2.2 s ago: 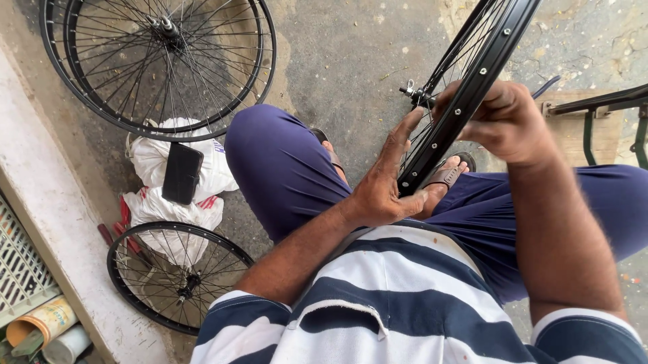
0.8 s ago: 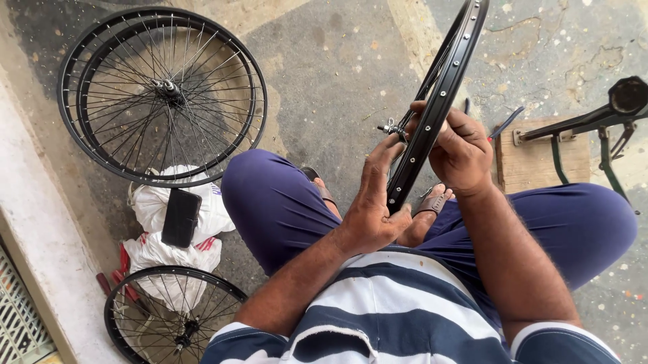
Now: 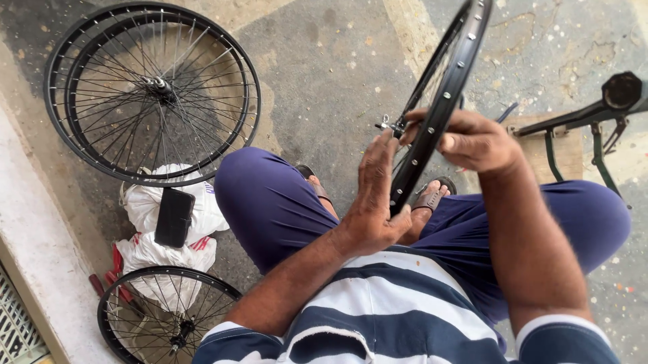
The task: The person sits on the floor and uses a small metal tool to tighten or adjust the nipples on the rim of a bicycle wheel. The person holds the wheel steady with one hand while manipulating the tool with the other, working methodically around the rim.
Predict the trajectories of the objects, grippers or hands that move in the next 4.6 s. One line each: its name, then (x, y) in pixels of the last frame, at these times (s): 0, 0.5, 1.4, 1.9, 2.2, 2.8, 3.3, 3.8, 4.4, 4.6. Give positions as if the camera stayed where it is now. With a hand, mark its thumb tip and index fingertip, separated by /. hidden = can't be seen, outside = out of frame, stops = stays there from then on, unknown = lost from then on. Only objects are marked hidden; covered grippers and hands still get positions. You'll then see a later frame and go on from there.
black spoked bicycle wheel: (429, 115) (425, 116) (419, 116) (422, 118) (424, 117) (425, 120) (428, 117) (422, 123) stops
small red and silver spoke wrench: hidden hidden (440, 138) hidden hidden hidden hidden hidden (436, 159) (447, 165)
left hand: (406, 207)/(390, 143) (404, 208)/(388, 145) (408, 212)/(380, 145) (407, 211)/(381, 146) (407, 211)/(383, 145) (409, 212)/(386, 145) (400, 215)/(403, 157) (406, 196)/(392, 123) (390, 139)/(417, 125) (406, 134)/(432, 140)
right hand: (442, 145)/(415, 122) (404, 138)/(398, 118) (409, 138)/(421, 124) (431, 135)/(424, 127) (444, 126)/(419, 114) (420, 144)/(420, 120) (451, 116)/(440, 110) (429, 148)/(424, 135) (415, 146)/(422, 131) (418, 158)/(422, 127)

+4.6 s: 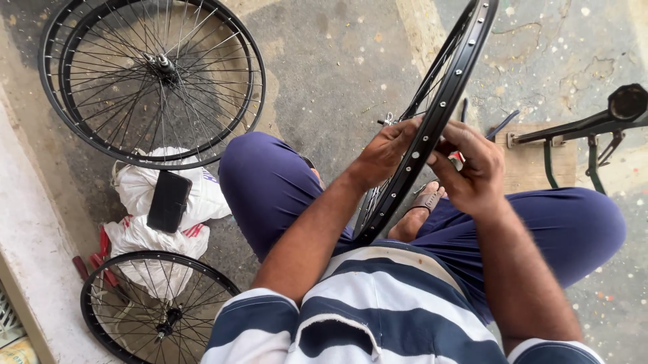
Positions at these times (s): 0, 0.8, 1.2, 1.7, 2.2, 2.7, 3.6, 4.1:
small red and silver spoke wrench: (454, 158) (455, 144) (447, 141) (437, 137) (443, 156) (446, 156) (450, 154) (452, 152)
left hand: (412, 127)/(436, 136) (413, 132)/(441, 131) (414, 121)/(431, 115) (406, 121)/(432, 117) (408, 130)/(434, 127) (399, 118)/(440, 121) (413, 134)/(438, 131) (412, 130)/(432, 128)
right hand: (425, 151)/(431, 119) (421, 152)/(437, 119) (426, 143)/(438, 156) (416, 145)/(419, 112) (421, 147)/(430, 130) (420, 158)/(417, 120) (422, 160)/(422, 129) (416, 159)/(428, 115)

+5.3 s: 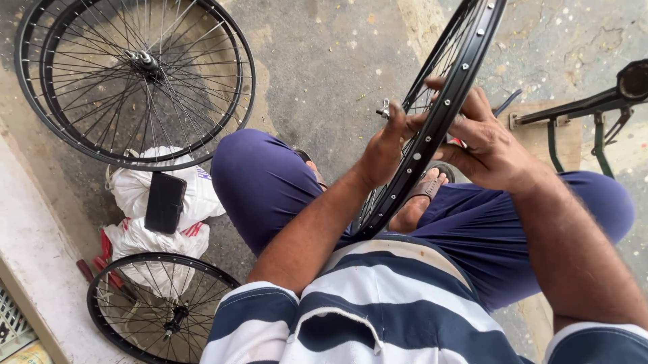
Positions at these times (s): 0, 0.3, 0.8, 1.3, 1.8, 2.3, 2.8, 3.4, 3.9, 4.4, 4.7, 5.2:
black spoked bicycle wheel: (429, 115) (434, 112) (432, 114) (433, 113) (436, 114) (432, 106) (425, 97) (421, 98) (423, 98) (427, 102) (422, 105) (415, 100)
small red and silver spoke wrench: (454, 142) (445, 151) (461, 142) (451, 142) (449, 146) (441, 133) (436, 133) (429, 133) (435, 133) (442, 132) (435, 130) (425, 128)
left hand: (390, 108)/(444, 126) (385, 115)/(440, 136) (409, 136)/(432, 123) (418, 125)/(441, 118) (403, 111)/(423, 115) (430, 173)/(419, 93) (422, 169)/(411, 93) (431, 173)/(412, 90) (432, 171)/(413, 91) (432, 172)/(413, 94) (448, 150)/(422, 67) (398, 179)/(390, 111)
right hand: (429, 159)/(417, 121) (413, 128)/(431, 128) (430, 146)/(440, 123) (416, 155)/(416, 125) (411, 129)/(440, 131) (426, 136)/(427, 123) (419, 136)/(403, 117) (405, 122)/(428, 123) (433, 125)/(414, 106) (410, 123)/(421, 107) (423, 134)/(414, 111) (428, 144)/(429, 127)

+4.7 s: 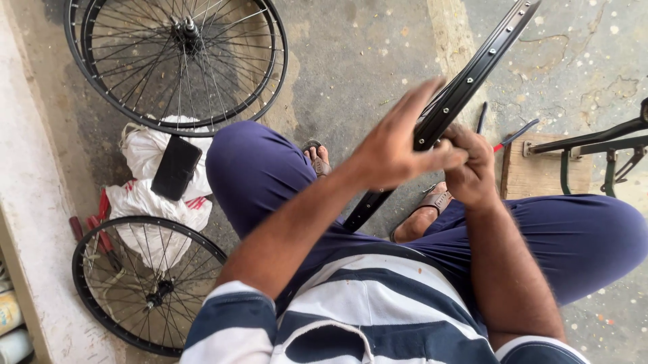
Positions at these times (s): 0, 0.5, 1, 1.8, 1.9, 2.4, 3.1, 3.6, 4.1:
left hand: (458, 163)/(445, 79) (403, 185)/(408, 115) (411, 190)/(407, 117) (425, 195)/(408, 121) (426, 197)/(406, 120) (461, 149)/(448, 66) (415, 182)/(415, 111) (430, 193)/(412, 117) (433, 186)/(414, 114)
right hand: (435, 144)/(431, 120) (438, 156)/(442, 139) (434, 145)/(421, 124) (428, 151)/(422, 129) (430, 150)/(418, 127) (437, 157)/(429, 153) (431, 150)/(436, 138) (425, 160)/(437, 138) (431, 145)/(436, 127)

